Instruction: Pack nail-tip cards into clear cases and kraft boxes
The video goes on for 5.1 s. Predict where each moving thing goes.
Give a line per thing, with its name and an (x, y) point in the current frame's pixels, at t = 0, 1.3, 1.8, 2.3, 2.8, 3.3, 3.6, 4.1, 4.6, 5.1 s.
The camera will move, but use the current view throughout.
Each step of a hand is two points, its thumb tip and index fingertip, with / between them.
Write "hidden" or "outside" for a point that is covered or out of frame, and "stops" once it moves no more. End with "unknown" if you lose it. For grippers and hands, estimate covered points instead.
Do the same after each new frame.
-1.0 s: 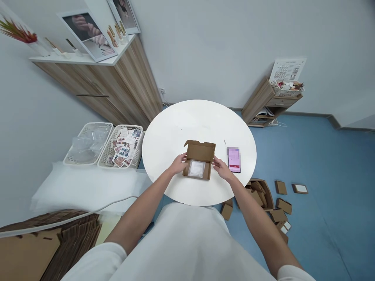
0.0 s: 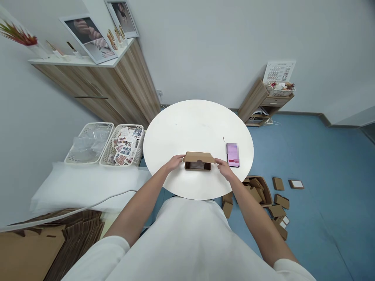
left hand: (182, 160)/(186, 156) (187, 173)/(189, 164) (185, 172)/(189, 163) (186, 167)/(189, 162) (187, 165)/(188, 157) (187, 163)/(188, 155) (187, 163)/(188, 155) (187, 156)/(186, 155) (186, 167)/(187, 161) (191, 174)/(186, 161)
right hand: (219, 167)/(213, 159) (211, 175)/(210, 166) (216, 164)/(209, 163) (213, 159)/(214, 163) (211, 156)/(211, 159) (211, 152)/(210, 156) (211, 153)/(211, 157) (212, 156)/(211, 157) (211, 165)/(210, 160) (210, 170)/(211, 166)

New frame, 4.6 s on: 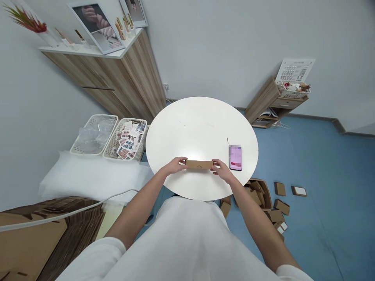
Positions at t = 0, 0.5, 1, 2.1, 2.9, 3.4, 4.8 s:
kraft cardboard mailer box: (199, 165) (199, 166) (196, 169) (196, 169) (199, 174) (220, 180) (263, 195)
left hand: (187, 167)/(188, 160) (191, 173)/(187, 160) (193, 178)/(190, 165) (193, 176)/(188, 161) (187, 169)/(187, 166) (230, 177)/(227, 171) (236, 181)/(231, 174)
right hand: (212, 167)/(212, 161) (211, 172)/(212, 167) (209, 177)/(213, 164) (211, 170)/(210, 164) (211, 184)/(210, 176) (251, 198)/(252, 190) (257, 195)/(254, 188)

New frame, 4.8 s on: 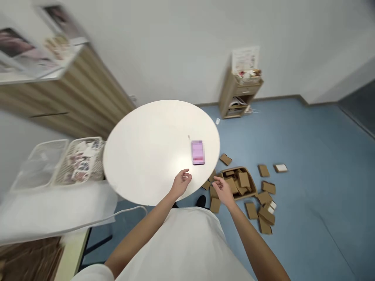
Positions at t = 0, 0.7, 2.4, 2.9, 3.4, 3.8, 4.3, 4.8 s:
card of dark blue nail tips: hidden hidden hidden (81, 171) (76, 164) (92, 160) (123, 171) (129, 174)
left hand: (190, 177)/(188, 171) (108, 198)/(112, 194) unknown
right hand: (213, 184)/(213, 178) (123, 192)/(125, 188) (84, 168)/(81, 164) (84, 168)/(81, 163) (82, 161)/(80, 158) (95, 162)/(99, 154) (130, 174)/(130, 170) (137, 181)/(134, 176)

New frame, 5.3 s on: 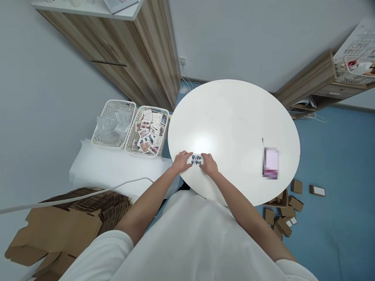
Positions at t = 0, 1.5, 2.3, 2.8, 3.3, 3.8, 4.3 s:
card of dark blue nail tips: (197, 160) (190, 151) (185, 139) stops
left hand: (192, 165)/(193, 153) (185, 155)/(186, 146) (180, 143)/(180, 137) (180, 143)/(180, 137) (181, 146)/(178, 136) (175, 156)/(173, 148) (135, 160)/(130, 155)
right hand: (201, 166)/(202, 155) (196, 156)/(196, 148) (191, 144)/(191, 137) (190, 145)/(191, 136) (191, 145)/(194, 135) (190, 150)/(189, 142) (157, 149)/(153, 146)

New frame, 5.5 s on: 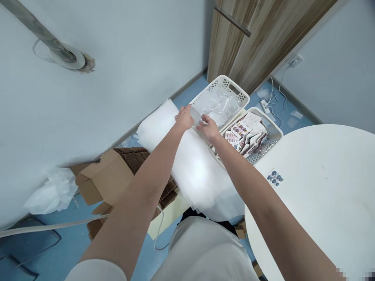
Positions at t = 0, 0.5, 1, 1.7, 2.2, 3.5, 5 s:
clear hinged plastic case: (196, 117) (199, 120) (224, 140) (321, 272) outside outside outside
left hand: (191, 118)/(192, 107) (189, 123)/(195, 111) (216, 142)/(217, 128) (327, 271)/(324, 240) outside outside outside

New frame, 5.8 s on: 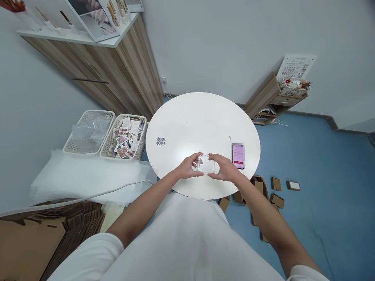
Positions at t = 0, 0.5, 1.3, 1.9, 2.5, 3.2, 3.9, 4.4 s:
left hand: (203, 175)/(205, 155) (204, 175)/(204, 154) (208, 175)/(207, 154) (208, 172)/(206, 152) (199, 167)/(199, 161) (199, 170)/(198, 166) (197, 169)/(196, 165) (197, 172)/(197, 165)
right hand: (211, 176)/(207, 161) (209, 174)/(207, 160) (208, 173)/(204, 155) (209, 168)/(206, 151) (213, 154)/(210, 157) (211, 173)/(211, 166) stops

